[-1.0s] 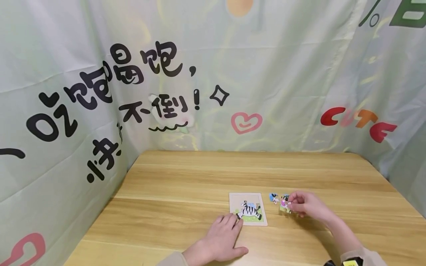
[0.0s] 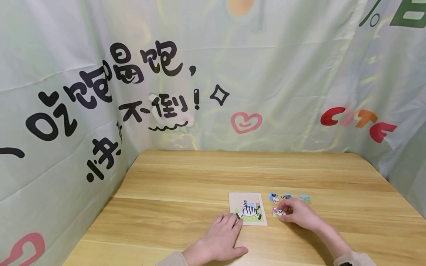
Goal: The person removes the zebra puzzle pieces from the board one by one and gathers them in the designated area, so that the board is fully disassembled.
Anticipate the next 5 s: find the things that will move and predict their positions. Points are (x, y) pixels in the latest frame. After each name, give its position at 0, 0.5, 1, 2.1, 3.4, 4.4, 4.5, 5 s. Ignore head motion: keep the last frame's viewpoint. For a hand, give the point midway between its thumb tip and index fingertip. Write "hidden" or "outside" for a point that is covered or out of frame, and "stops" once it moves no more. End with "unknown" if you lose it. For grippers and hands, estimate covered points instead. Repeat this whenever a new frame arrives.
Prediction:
striped zebra torso puzzle piece: (247, 208) (247, 208) (247, 208) (247, 207) (246, 207) (247, 205) (249, 204) (262, 195)
right hand: (282, 217) (282, 214) (269, 201) (249, 207) (250, 207) (253, 202) (253, 201) (269, 193)

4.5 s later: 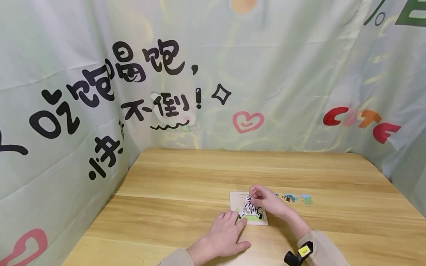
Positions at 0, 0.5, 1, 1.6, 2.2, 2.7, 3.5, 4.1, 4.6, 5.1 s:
striped zebra torso puzzle piece: (250, 203) (264, 195) (294, 206) (297, 214) (296, 214) (296, 214) hidden hidden hidden hidden
left hand: (253, 234) (254, 233) (253, 233) (254, 234) (253, 233) (253, 233) (255, 233) (262, 236) stops
right hand: (254, 200) (270, 193) (298, 202) (299, 211) (297, 215) (296, 213) (259, 206) stops

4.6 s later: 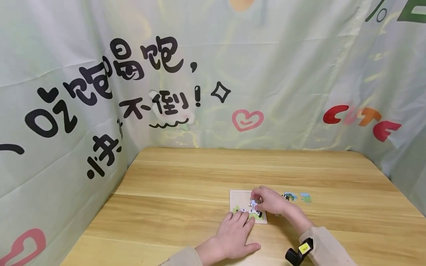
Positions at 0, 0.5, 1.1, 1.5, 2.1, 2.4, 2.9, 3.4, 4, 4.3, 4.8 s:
zebra rump and tail puzzle piece: (254, 205) (255, 204) (254, 206) (255, 204) (256, 204) (264, 201) (313, 213) stops
right hand: (257, 206) (258, 205) (258, 205) (258, 205) (261, 205) (269, 201) (315, 212) (314, 215) (316, 215) (318, 215) (312, 208)

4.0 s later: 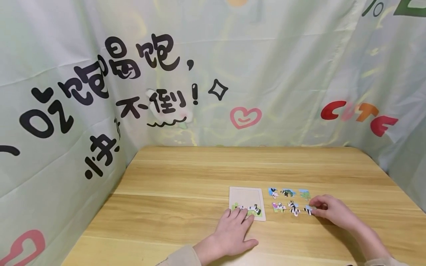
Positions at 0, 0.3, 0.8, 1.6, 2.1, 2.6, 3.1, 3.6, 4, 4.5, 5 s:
green corner puzzle piece with hoof: (236, 206) (236, 206) (236, 206) (236, 206) (236, 206) (237, 209) (238, 209) (237, 209) (237, 209) (239, 206) (251, 194)
left hand: (260, 230) (260, 230) (260, 230) (252, 235) (248, 237) stops
right hand: (315, 211) (316, 211) (310, 203) (251, 206) (246, 209) (243, 210) (243, 210) (244, 210) (243, 209) (243, 205) (258, 191)

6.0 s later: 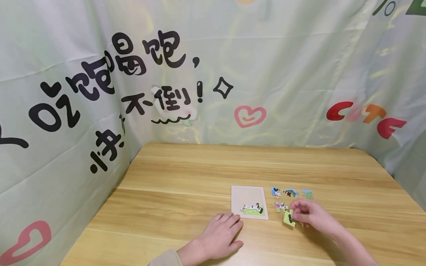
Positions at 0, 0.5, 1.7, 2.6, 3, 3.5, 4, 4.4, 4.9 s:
right hand: (294, 215) (290, 223) (287, 227) (264, 205) (255, 209) stops

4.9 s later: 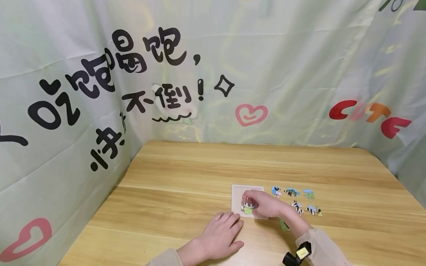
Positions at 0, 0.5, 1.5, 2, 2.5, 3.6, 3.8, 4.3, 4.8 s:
grass and zebra belly puzzle piece: (249, 208) (250, 208) (255, 202) (278, 199) (307, 221) (304, 225) stops
right hand: (255, 209) (253, 206) (259, 200) (283, 196) (313, 220) (307, 229) (306, 228) (293, 210) (267, 204)

